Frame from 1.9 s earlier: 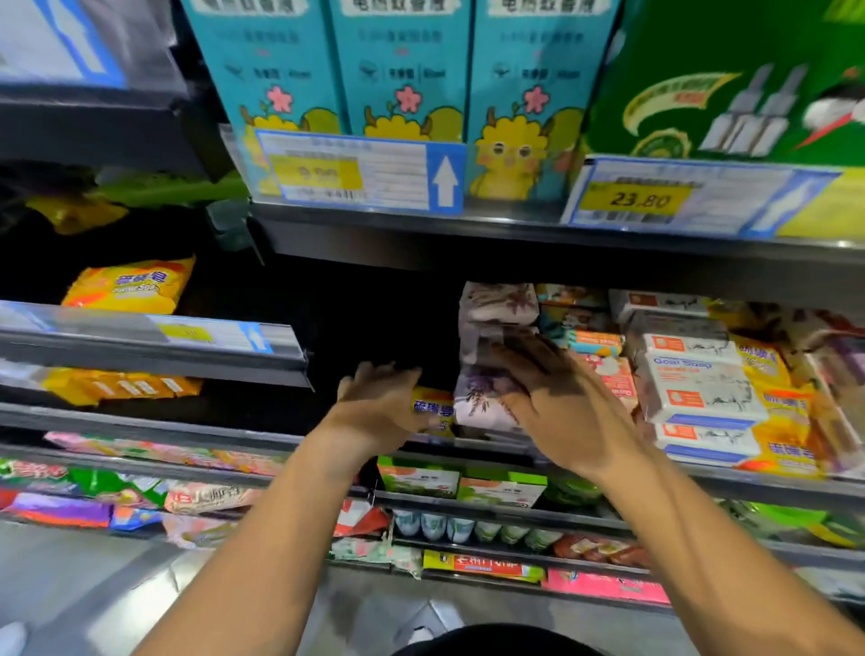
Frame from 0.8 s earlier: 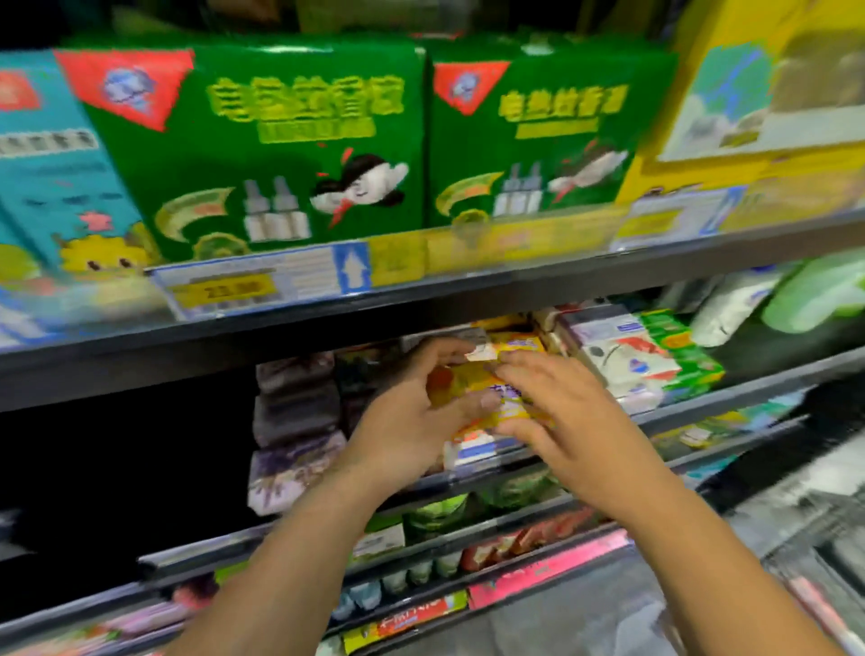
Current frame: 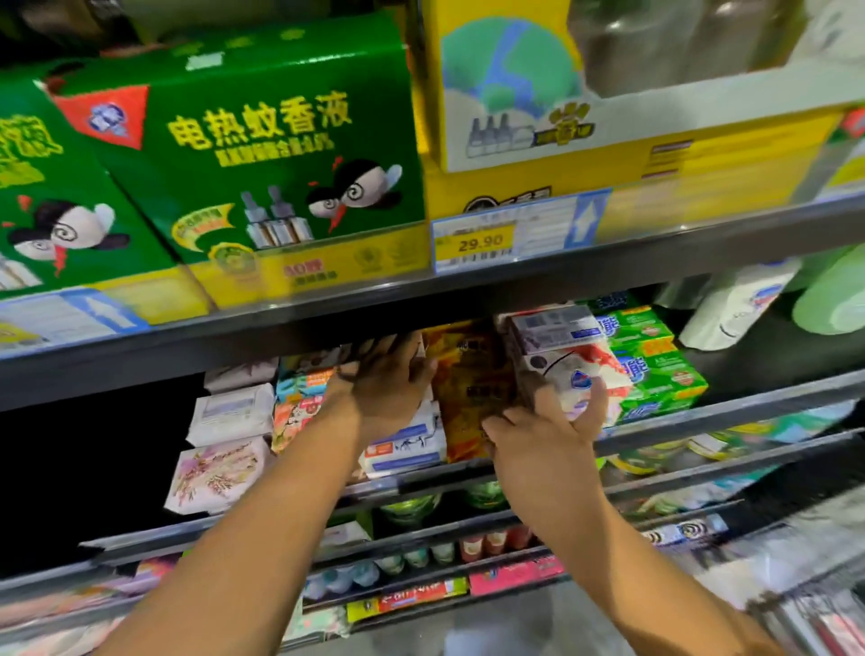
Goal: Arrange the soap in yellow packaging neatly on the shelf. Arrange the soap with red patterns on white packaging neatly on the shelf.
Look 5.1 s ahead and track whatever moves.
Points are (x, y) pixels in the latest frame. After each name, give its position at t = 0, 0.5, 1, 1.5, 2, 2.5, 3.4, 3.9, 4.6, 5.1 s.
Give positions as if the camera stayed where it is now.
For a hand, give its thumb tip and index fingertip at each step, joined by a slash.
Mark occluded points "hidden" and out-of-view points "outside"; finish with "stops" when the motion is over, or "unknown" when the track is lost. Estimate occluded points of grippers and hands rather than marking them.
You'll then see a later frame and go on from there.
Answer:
white soap box with red pattern: (578, 373) (558, 375) (561, 379) (603, 406) (627, 442) (601, 444) (570, 449) (575, 433) (556, 433) (471, 417)
left hand: (433, 358)/(416, 322) (435, 356)/(421, 337) (571, 416)/(547, 352) (588, 440)/(604, 388) (680, 501)/(634, 414) (635, 471)/(586, 387) (643, 494)/(597, 406) (591, 479)/(534, 402) (528, 407)/(511, 411) (431, 420)/(435, 379)
right hand: (524, 455)/(510, 448) (595, 395)/(614, 363) (602, 405)/(610, 384) (693, 419)/(688, 369) (704, 428)/(700, 419) (680, 463)/(675, 401) (555, 521)/(554, 448) (622, 452)/(619, 367) (622, 396)/(592, 390) (544, 360)/(494, 374)

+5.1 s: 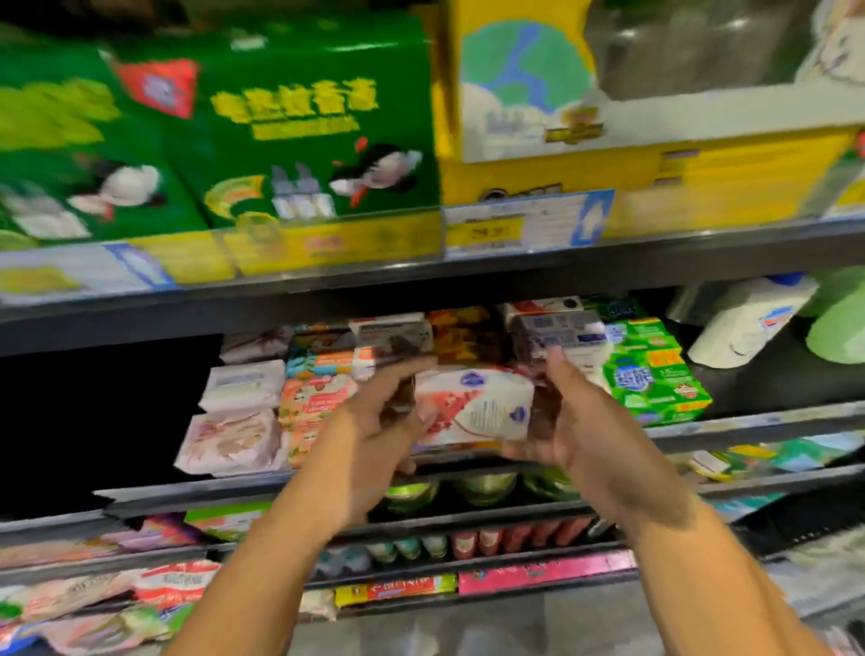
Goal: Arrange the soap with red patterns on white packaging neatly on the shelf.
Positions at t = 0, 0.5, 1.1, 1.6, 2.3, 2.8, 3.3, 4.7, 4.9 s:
white soap box with red pattern: (473, 406) (189, 443) (153, 452) (188, 453) (157, 456) stops
white and purple soap box: (561, 337) (561, 337) (561, 337) (561, 337) (561, 337) (561, 337) (563, 341) (586, 448) (581, 451)
left hand: (433, 402)/(441, 363) (178, 486)/(159, 403) (119, 473)/(141, 437) (159, 459)/(180, 430) (226, 407)/(248, 392) (430, 400)/(437, 359) (459, 416)/(439, 354) (597, 491)/(572, 417) (584, 484)/(571, 423)
right hand: (547, 354)/(498, 366) (194, 455)/(189, 393) (195, 444)/(199, 406) (191, 447)/(205, 399) (334, 424)/(344, 411) (557, 408)/(564, 368) (589, 389)/(589, 350) (631, 443)/(626, 423) (658, 491)/(603, 422)

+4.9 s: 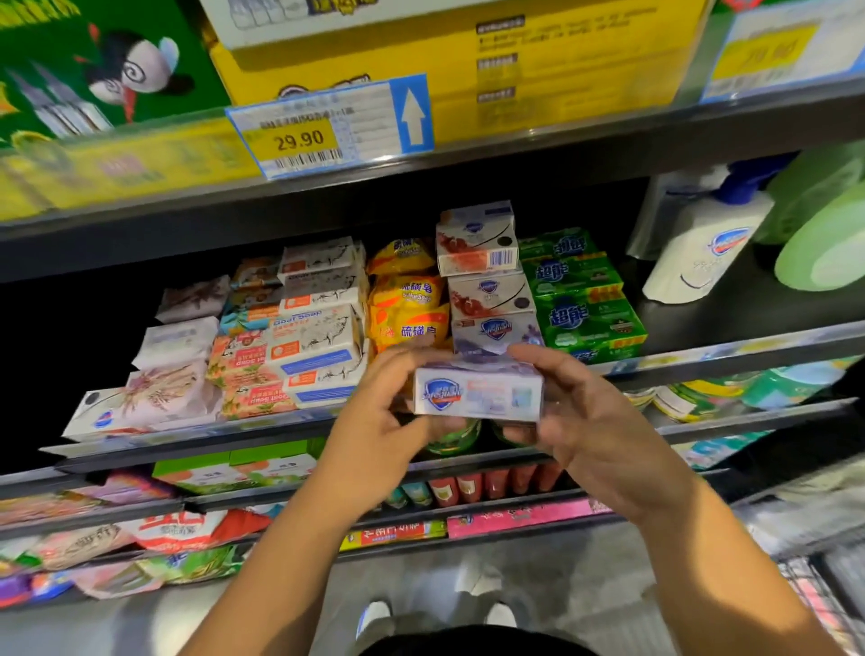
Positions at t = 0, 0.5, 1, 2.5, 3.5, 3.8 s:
white soap box with red pattern: (99, 414) (99, 414) (99, 414) (99, 414) (130, 413) (137, 410)
white and purple soap box: (478, 387) (460, 384) (425, 352) (123, 375) (90, 330) (85, 348)
left hand: (473, 418)/(461, 358) (457, 456)/(439, 351) (400, 366)/(367, 307) (47, 377)/(53, 342) (78, 415)/(92, 381) (96, 441)/(111, 399)
right hand: (527, 420)/(505, 357) (508, 349)/(482, 342) (459, 362)/(464, 303) (105, 366)/(137, 304) (73, 345)/(85, 357) (52, 366)/(70, 302)

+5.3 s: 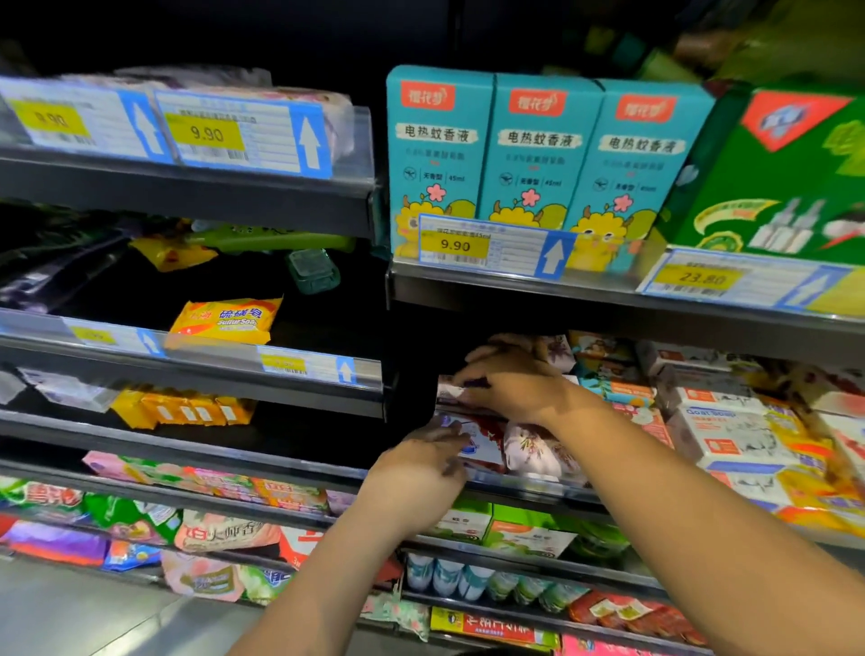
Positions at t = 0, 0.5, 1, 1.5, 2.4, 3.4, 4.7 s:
white soap box with red pattern: (473, 441) (450, 435) stops
white soap box with red pattern: (835, 392) (835, 392) (835, 392) (854, 394) outside outside outside
left hand: (463, 455)/(471, 426) (583, 418)/(576, 392) (831, 468)/(787, 403) (819, 480)/(773, 389) (817, 475)/(787, 394) outside outside
right hand: (462, 393)/(452, 380) (675, 423)/(652, 406) outside (860, 427)/outside outside outside outside

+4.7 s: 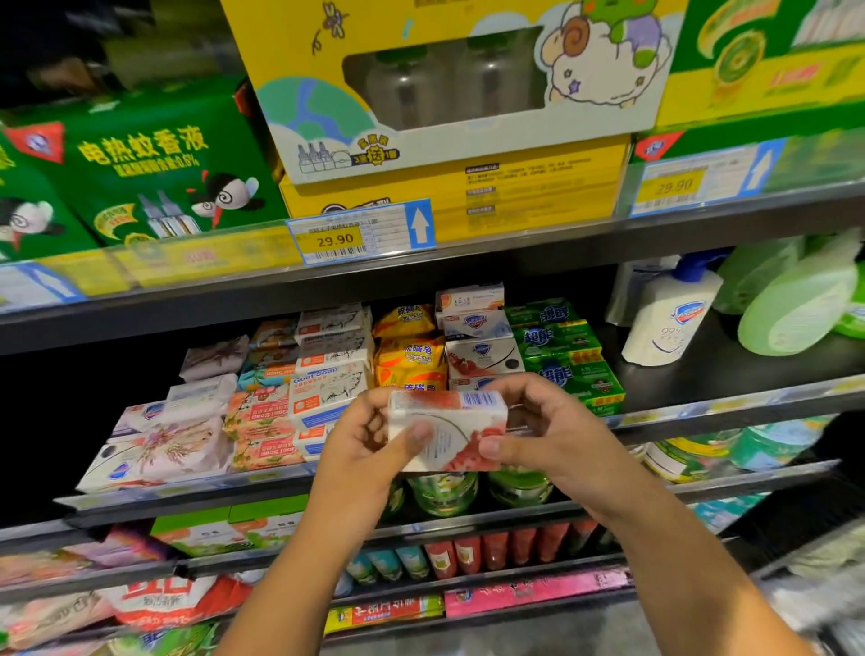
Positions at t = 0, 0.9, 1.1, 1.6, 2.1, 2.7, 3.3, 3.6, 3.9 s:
white soap box with red pattern: (447, 430) (479, 447) (467, 439) (443, 431) (407, 387) (662, 493) outside outside outside
left hand: (430, 428)/(418, 402) (470, 499)/(451, 434) (442, 448)/(430, 419) (404, 418)/(418, 417) (405, 406)/(390, 385) (626, 504)/(643, 493) outside outside outside
right hand: (478, 450)/(479, 398) (496, 434)/(495, 379) (492, 423)/(494, 378) (485, 393)/(471, 420) (457, 386)/(450, 356) (670, 546)/(736, 487) outside outside outside

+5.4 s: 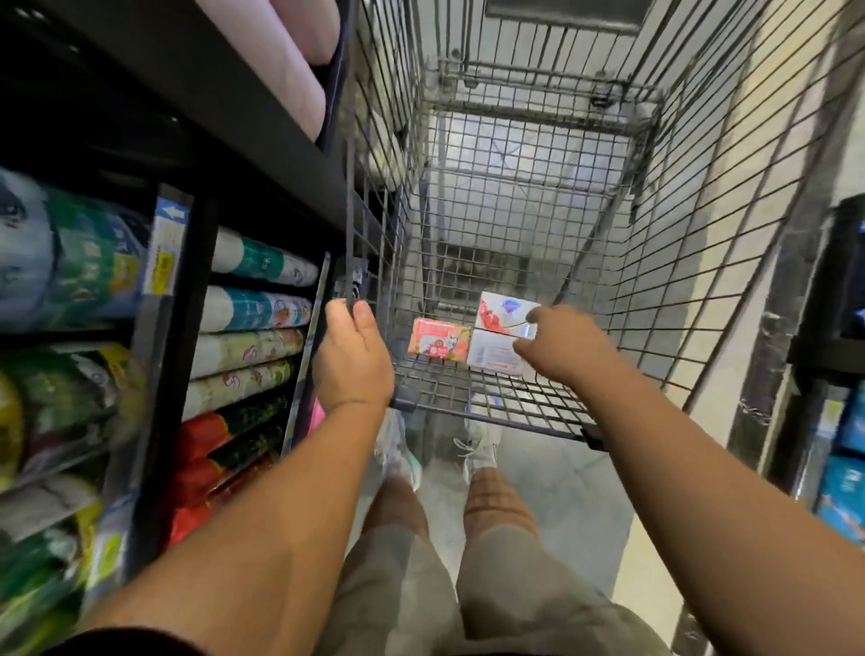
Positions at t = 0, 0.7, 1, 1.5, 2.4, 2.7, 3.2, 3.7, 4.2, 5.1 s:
left hand: (355, 304)/(349, 316) (215, 555)/(227, 549) outside unknown
right hand: (518, 341)/(530, 317) (311, 550)/(322, 457) outside unknown

